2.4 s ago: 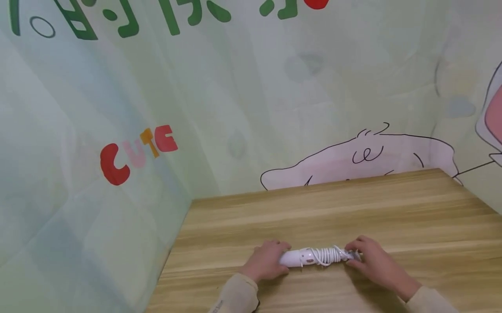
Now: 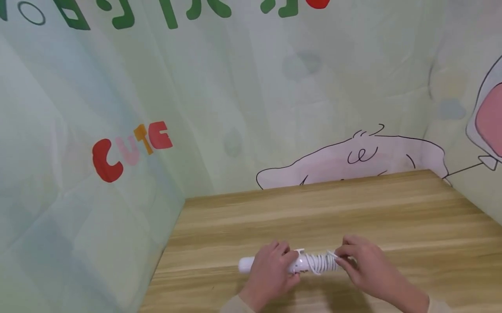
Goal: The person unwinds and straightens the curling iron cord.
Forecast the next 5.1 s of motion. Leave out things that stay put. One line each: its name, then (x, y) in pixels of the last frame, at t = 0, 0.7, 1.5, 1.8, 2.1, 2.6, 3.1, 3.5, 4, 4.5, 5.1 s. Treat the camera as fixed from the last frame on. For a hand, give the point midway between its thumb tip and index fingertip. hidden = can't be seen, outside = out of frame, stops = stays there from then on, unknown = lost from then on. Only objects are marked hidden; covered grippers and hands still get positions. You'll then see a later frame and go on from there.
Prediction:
white curling iron with cord: (298, 263) (292, 249) (295, 250) (293, 254) (298, 263) (299, 273) (292, 254) (292, 234) (295, 234) (285, 235) (297, 265)
left hand: (287, 264) (279, 252) (283, 252) (282, 256) (287, 264) (287, 273) (278, 255) (280, 235) (285, 235) (276, 236) (282, 264)
right hand: (323, 257) (324, 266) (298, 258) (301, 263) (311, 255) (318, 240) (319, 245) (293, 248) (292, 244) (296, 259) (313, 241)

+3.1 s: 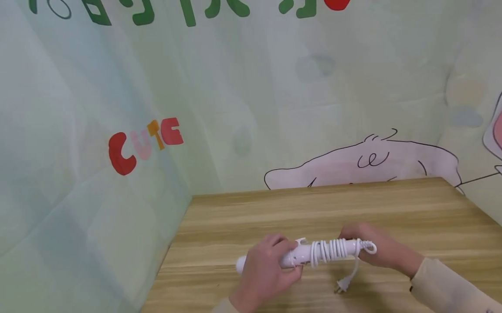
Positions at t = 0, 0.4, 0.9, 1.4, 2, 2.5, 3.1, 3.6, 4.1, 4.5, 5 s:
white curling iron with cord: (301, 254) (302, 234) (305, 235) (295, 235) (306, 266) (313, 290) (300, 240) (299, 239) (295, 244) (299, 256) (307, 282)
left hand: (288, 254) (291, 235) (295, 235) (286, 236) (291, 263) (302, 288) (288, 243) (287, 239) (284, 243) (287, 256) (297, 282)
right hand: (330, 246) (303, 248) (302, 244) (306, 259) (324, 241) (329, 234) (318, 266) (293, 258) (297, 265) (312, 245) (321, 228)

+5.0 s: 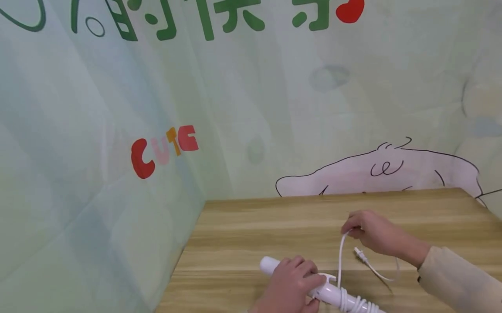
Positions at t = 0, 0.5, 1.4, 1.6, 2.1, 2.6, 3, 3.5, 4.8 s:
white curling iron with cord: (320, 288) (311, 257) (304, 249) (303, 251) (301, 255) (312, 270) (319, 272) (311, 246) (301, 250)
left hand: (310, 287) (296, 255) (293, 249) (292, 250) (288, 255) (299, 268) (307, 269) (300, 244) (294, 247)
right hand: (334, 234) (325, 264) (298, 267) (298, 271) (319, 270) (345, 250) (348, 232) (325, 267) (323, 260)

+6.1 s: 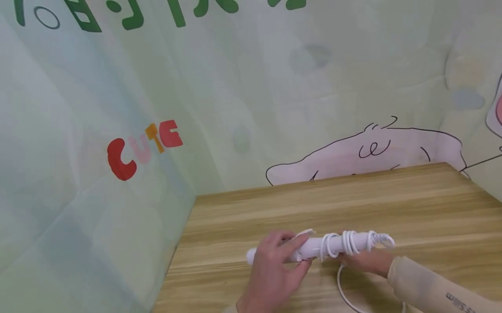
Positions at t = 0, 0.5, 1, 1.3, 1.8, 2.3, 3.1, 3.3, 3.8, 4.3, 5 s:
white curling iron with cord: (312, 248) (301, 232) (299, 227) (301, 228) (292, 234) (295, 255) (302, 248) (299, 243) (297, 239) (293, 247) (308, 285)
left hand: (300, 245) (291, 229) (289, 225) (291, 226) (283, 231) (288, 251) (289, 245) (287, 241) (288, 236) (286, 241) (302, 281)

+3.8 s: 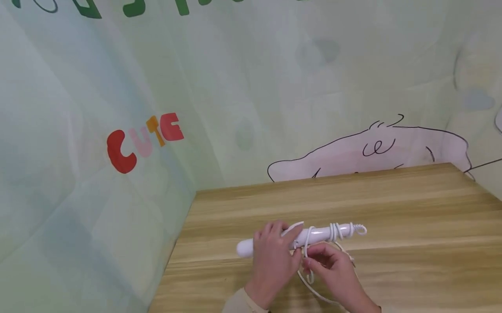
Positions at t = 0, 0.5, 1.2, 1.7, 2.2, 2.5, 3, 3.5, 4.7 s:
white curling iron with cord: (300, 237) (296, 245) (310, 284) (294, 238) (293, 234) (286, 239) (295, 263) (309, 257) (289, 241)
left hand: (290, 234) (288, 239) (304, 280) (284, 235) (284, 231) (278, 236) (286, 257) (299, 255) (282, 237)
right hand: (295, 255) (311, 261) (337, 258) (329, 276) (304, 251) (307, 258) (326, 240) (327, 259) (315, 258)

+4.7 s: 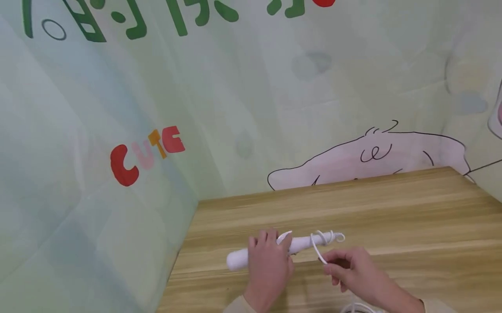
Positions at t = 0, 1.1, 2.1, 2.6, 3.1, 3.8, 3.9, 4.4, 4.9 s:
white curling iron with cord: (285, 247) (305, 255) (288, 245) (297, 275) (311, 269) (298, 247) (296, 248) (283, 256) (303, 287)
left hand: (279, 243) (294, 249) (280, 242) (291, 271) (303, 266) (289, 244) (288, 245) (277, 251) (295, 281)
right hand: (310, 263) (333, 262) (308, 265) (328, 240) unknown

